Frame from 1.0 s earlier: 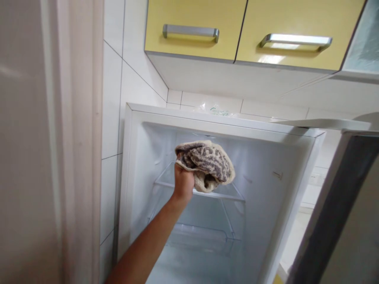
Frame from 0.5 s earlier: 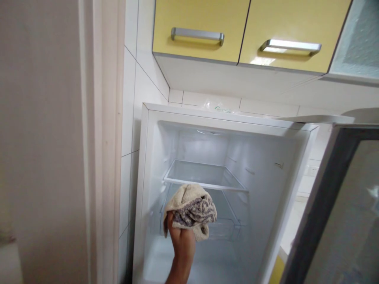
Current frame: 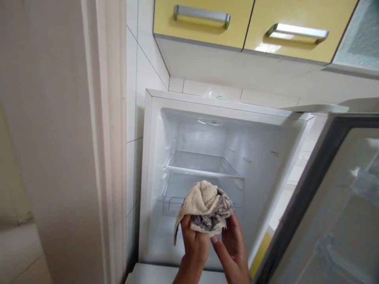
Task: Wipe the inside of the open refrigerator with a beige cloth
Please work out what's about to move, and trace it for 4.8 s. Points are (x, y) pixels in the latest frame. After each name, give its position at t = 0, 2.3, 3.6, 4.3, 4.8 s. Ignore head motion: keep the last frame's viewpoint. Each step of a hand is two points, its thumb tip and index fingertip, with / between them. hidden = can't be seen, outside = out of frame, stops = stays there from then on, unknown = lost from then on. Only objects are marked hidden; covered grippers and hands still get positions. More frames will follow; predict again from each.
beige patterned cloth: (204, 208) outside hidden hidden hidden
left hand: (202, 215)/(205, 210) outside unknown
right hand: (215, 234)/(225, 211) outside unknown

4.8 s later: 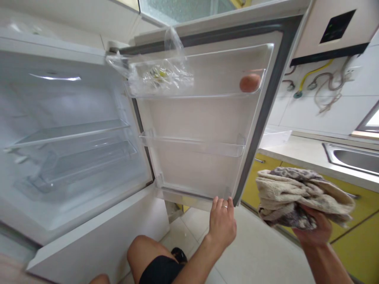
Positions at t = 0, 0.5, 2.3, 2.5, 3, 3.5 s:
beige patterned cloth: (302, 197) (295, 195) hidden hidden (189, 161) (177, 142)
white refrigerator door: (201, 122) (196, 122) (46, 126) (9, 136) (13, 119) (22, 120)
left hand: (237, 220)/(231, 199) (232, 230)/(229, 208) outside outside outside (5, 228)/outside
right hand: (298, 205)/(305, 206) (298, 199)/(297, 191) unknown

